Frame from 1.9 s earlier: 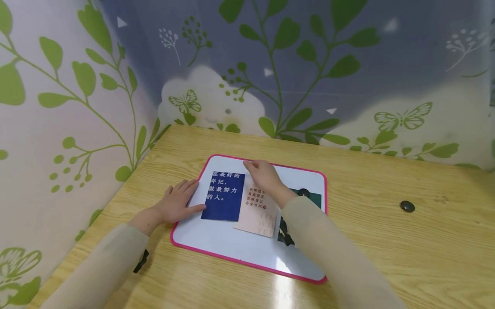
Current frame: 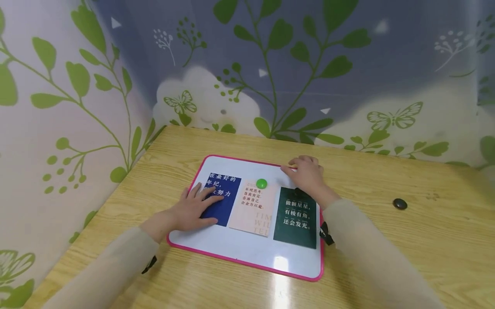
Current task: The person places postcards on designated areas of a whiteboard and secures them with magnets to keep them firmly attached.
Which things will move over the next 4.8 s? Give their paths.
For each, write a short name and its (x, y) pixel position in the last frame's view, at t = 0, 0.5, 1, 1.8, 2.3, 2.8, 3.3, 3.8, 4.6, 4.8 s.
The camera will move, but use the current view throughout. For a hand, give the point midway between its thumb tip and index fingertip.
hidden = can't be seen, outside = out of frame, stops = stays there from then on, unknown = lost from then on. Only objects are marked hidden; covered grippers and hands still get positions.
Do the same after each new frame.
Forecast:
black round magnet: (400, 203) (400, 203) (400, 203) (400, 203) (400, 202) (397, 202) (372, 189) (330, 175) (270, 164) (257, 165)
right hand: (284, 165) (305, 169) (340, 180) (386, 196) (390, 199) (387, 198) (362, 188) (324, 176) (268, 166) (256, 166)

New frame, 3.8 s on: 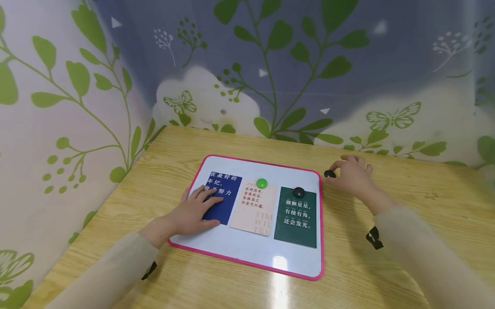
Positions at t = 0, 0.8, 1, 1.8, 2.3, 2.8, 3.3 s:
black round magnet: (330, 174) (271, 163) (258, 164) (230, 172) (226, 173) (223, 173) (223, 175)
right hand: (324, 175) (268, 165) (256, 165) (231, 172) (227, 173) stops

